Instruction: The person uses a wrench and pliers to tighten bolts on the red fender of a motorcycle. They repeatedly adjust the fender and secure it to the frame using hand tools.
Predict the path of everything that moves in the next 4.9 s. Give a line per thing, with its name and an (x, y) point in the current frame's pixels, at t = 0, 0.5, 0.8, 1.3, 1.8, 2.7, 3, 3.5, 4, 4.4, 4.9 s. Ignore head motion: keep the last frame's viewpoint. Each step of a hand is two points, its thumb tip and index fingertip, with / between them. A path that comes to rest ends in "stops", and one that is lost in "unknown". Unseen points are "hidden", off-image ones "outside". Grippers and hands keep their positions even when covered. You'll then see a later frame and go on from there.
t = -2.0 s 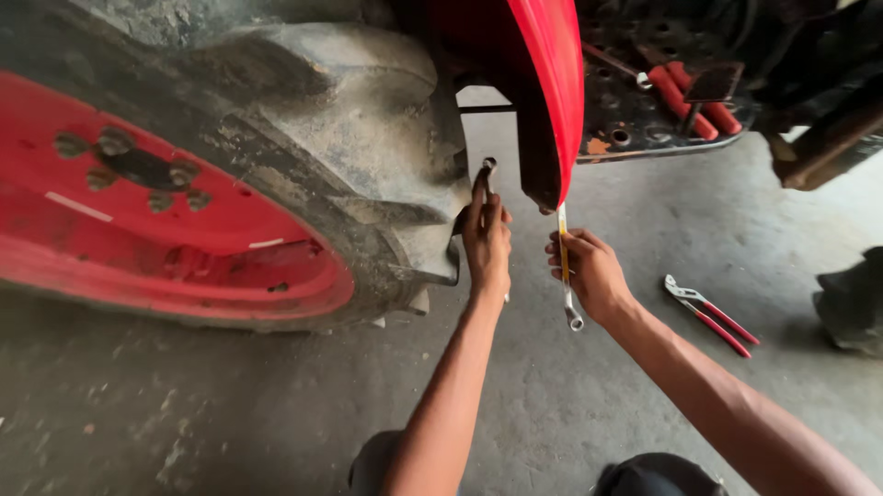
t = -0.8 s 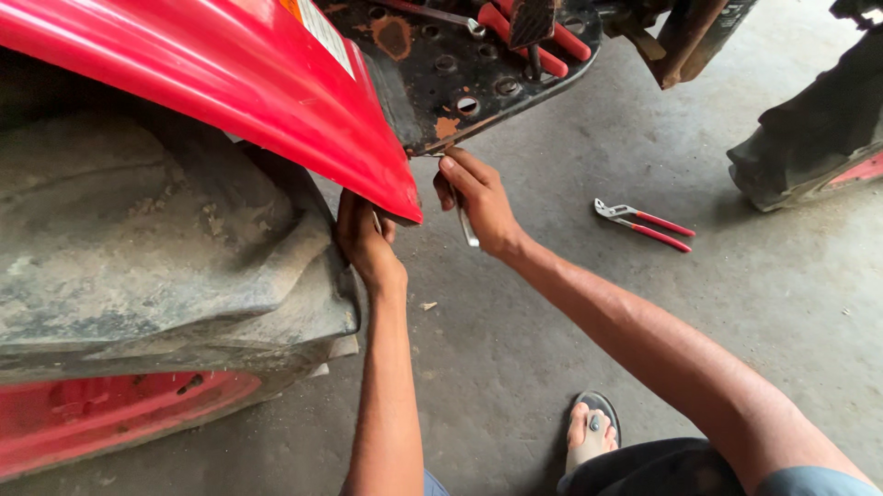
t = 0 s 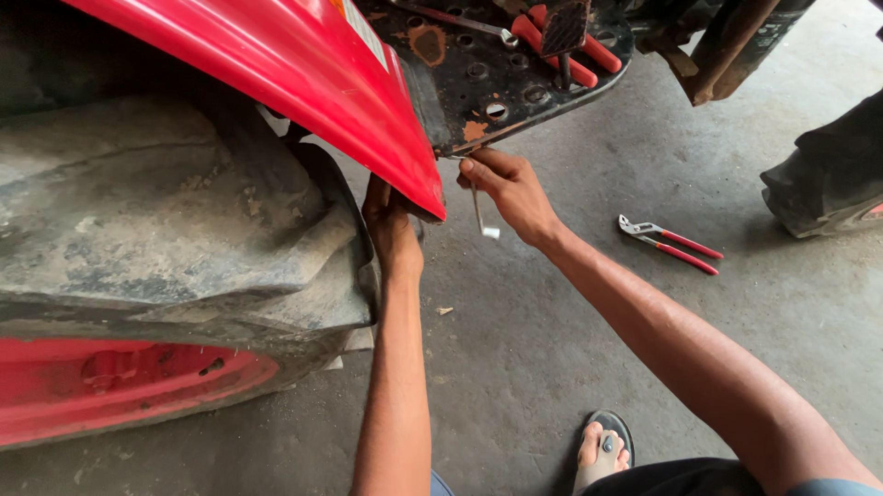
offset ring wrench with yellow band: (475, 197) (486, 225) (468, 201) (513, 260) (457, 254) (450, 208) (463, 233) (470, 271) (471, 233) (473, 197) (469, 229)
plain silver offset ring wrench: hidden hidden hidden hidden (415, 243) (417, 227) (417, 225) (413, 225) (411, 218) stops
left hand: (404, 180)/(400, 153) (400, 177)/(400, 160) (404, 176)/(404, 159) (402, 174)/(396, 153) (406, 176)/(409, 169) (410, 172)/(410, 165) (409, 173)/(408, 166) (402, 170)/(403, 159) stops
right hand: (468, 159)/(460, 172) (460, 156)/(451, 169) (456, 161)/(455, 177) (475, 229)/(472, 240) (452, 245)/(439, 235) (452, 165)/(450, 159) (452, 172)/(436, 161) (464, 230)/(453, 238) (451, 148)/(449, 149) (455, 155)/(456, 155) (452, 168)/(450, 184)

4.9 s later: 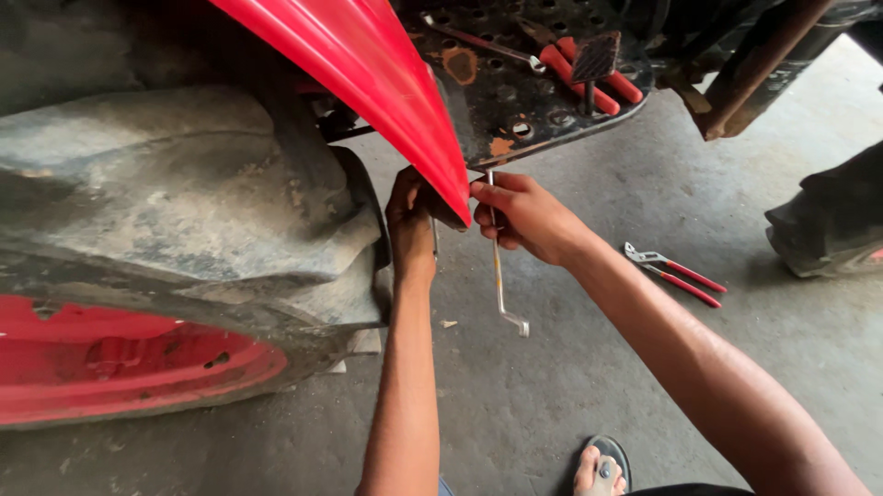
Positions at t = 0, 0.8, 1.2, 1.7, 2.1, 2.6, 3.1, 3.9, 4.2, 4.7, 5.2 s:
offset ring wrench with yellow band: (495, 248) (504, 250) (508, 251) (505, 237) (502, 226) (499, 213) (508, 236) (506, 221) (505, 216) (506, 241) (498, 246)
plain silver offset ring wrench: (435, 229) (432, 240) (432, 235) (432, 251) (431, 239) (430, 231) (429, 231) (438, 232) (438, 226) stops
right hand: (483, 187)/(479, 203) (489, 180)/(484, 161) (484, 190)/(479, 209) (490, 175)/(493, 165) (484, 177)/(489, 165) (486, 182)/(492, 173) (486, 179)/(481, 192) (492, 168)/(496, 159) (490, 170)/(491, 165) (488, 180)/(485, 190) (475, 180)/(475, 201)

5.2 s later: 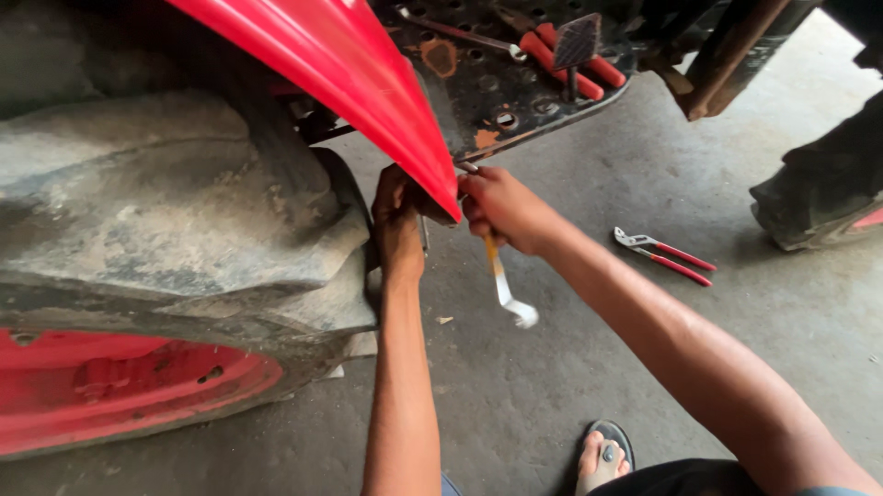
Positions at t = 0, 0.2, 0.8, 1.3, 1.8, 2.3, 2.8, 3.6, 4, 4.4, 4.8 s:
plain silver offset ring wrench: (424, 225) (423, 227) (420, 243) (424, 235) (423, 247) (426, 249) (429, 251) (433, 248) (432, 256) stops
left hand: (415, 186)/(414, 165) (413, 191)/(414, 169) (413, 184)/(419, 174) (415, 184)/(416, 173) (413, 189)/(417, 176) (416, 187)/(418, 166) (411, 188)/(413, 168) (415, 186)/(422, 168) (414, 188)/(422, 178) stops
right hand: (462, 179)/(464, 200) (476, 181)/(474, 199) (473, 172)/(472, 151) (463, 185)/(467, 194) (470, 175)/(473, 158) (470, 185)/(462, 196) (463, 181)/(460, 198) (465, 181)/(467, 198) (466, 181)/(463, 196) (473, 186)/(474, 201) (476, 186)/(477, 168)

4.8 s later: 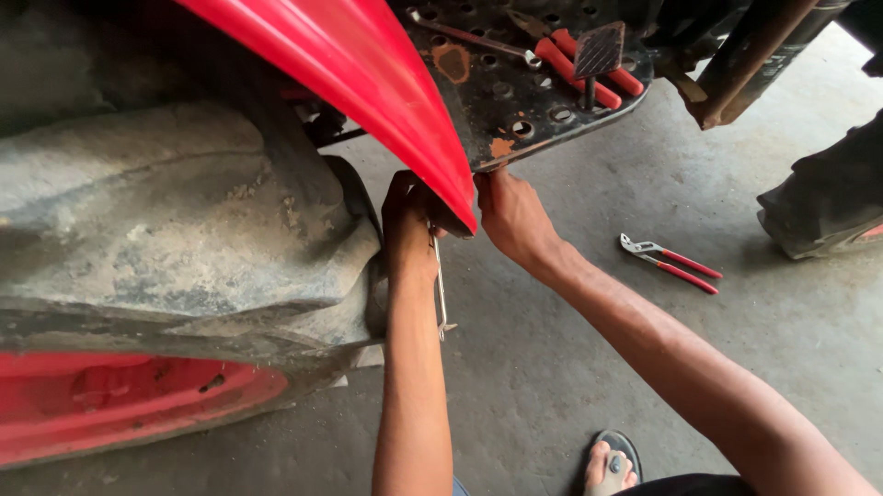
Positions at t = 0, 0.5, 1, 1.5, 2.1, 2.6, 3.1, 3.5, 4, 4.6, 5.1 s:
offset ring wrench with yellow band: (507, 244) (504, 249) (492, 229) (502, 238) (503, 252) (498, 322) (487, 318) (486, 344) stops
plain silver offset ring wrench: (439, 265) (436, 254) (432, 269) (441, 270) (438, 271) (449, 263) (454, 260) (459, 257) (465, 254) (447, 254) (445, 268)
left hand: (426, 185)/(428, 184) (419, 182)/(423, 179) (419, 189)/(427, 191) (436, 208)/(430, 191) (423, 192)/(427, 191) (429, 203)/(424, 184) (426, 201)/(417, 178) (426, 191)/(421, 169) (437, 173)/(440, 166) (437, 171)/(441, 164) (427, 182)/(429, 165)
right hand: (486, 190)/(487, 172) (484, 184)/(478, 200) (474, 181)/(479, 161) (476, 183)/(479, 181) (480, 181)/(486, 194) (476, 298)/(474, 308) (487, 322)/(478, 317) (448, 239)/(428, 230) (456, 241)/(457, 253) (439, 246)/(442, 260) (439, 239)/(430, 251)

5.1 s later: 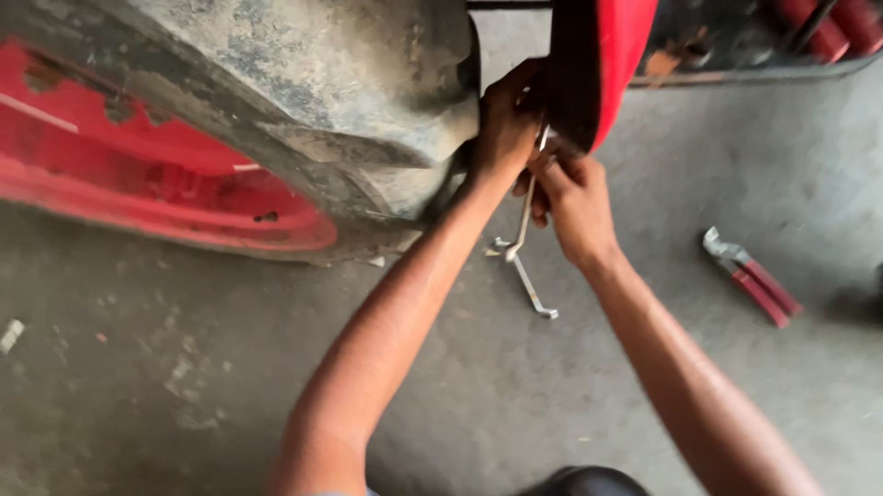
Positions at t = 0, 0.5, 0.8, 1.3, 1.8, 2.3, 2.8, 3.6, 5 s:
plain silver offset ring wrench: (531, 186) hidden hidden hidden (562, 133) hidden hidden (546, 172) (533, 162)
combination pliers with thick orange-red grips: (821, 19) hidden hidden hidden hidden hidden hidden hidden (593, 126)
left hand: (547, 87)/(558, 67) (577, 72)/(569, 70) (591, 90)/(579, 106) (589, 76)/(588, 79) (560, 87)/(571, 67) (548, 92)/(554, 67) (553, 93)/(553, 73) (548, 91)/(547, 74) (553, 69)/(554, 63)
right hand: (538, 153)/(523, 163) (549, 127)/(561, 122) (567, 146)/(579, 142) (548, 111)/(558, 108) (560, 167)/(567, 157) (525, 134)/(535, 113) (534, 111)/(538, 105) unknown

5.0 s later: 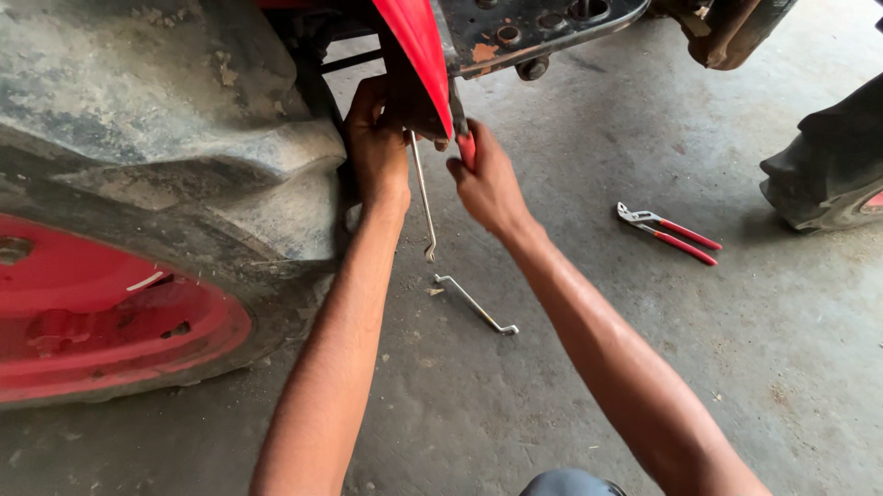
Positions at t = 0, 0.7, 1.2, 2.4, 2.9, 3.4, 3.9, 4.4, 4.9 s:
plain silver offset ring wrench: (421, 183) (432, 184) (440, 184) (435, 190) (425, 165) (415, 141) (419, 162) (433, 176) (435, 186)
left hand: (405, 97)/(403, 91) (423, 121)/(414, 98) (435, 119)/(423, 116) (418, 117)/(422, 100) (438, 113)/(417, 89) (419, 115)/(405, 108) (415, 123)/(415, 135) (438, 135)/(426, 137) (430, 141)/(411, 121)
right hand: (451, 158)/(464, 122) (463, 147)/(463, 133) (461, 143)/(465, 132) (460, 149)/(463, 141) (462, 146)/(467, 138) (466, 147)/(468, 138) (467, 145)/(467, 133) (467, 151)/(469, 141) (470, 153)/(474, 141)

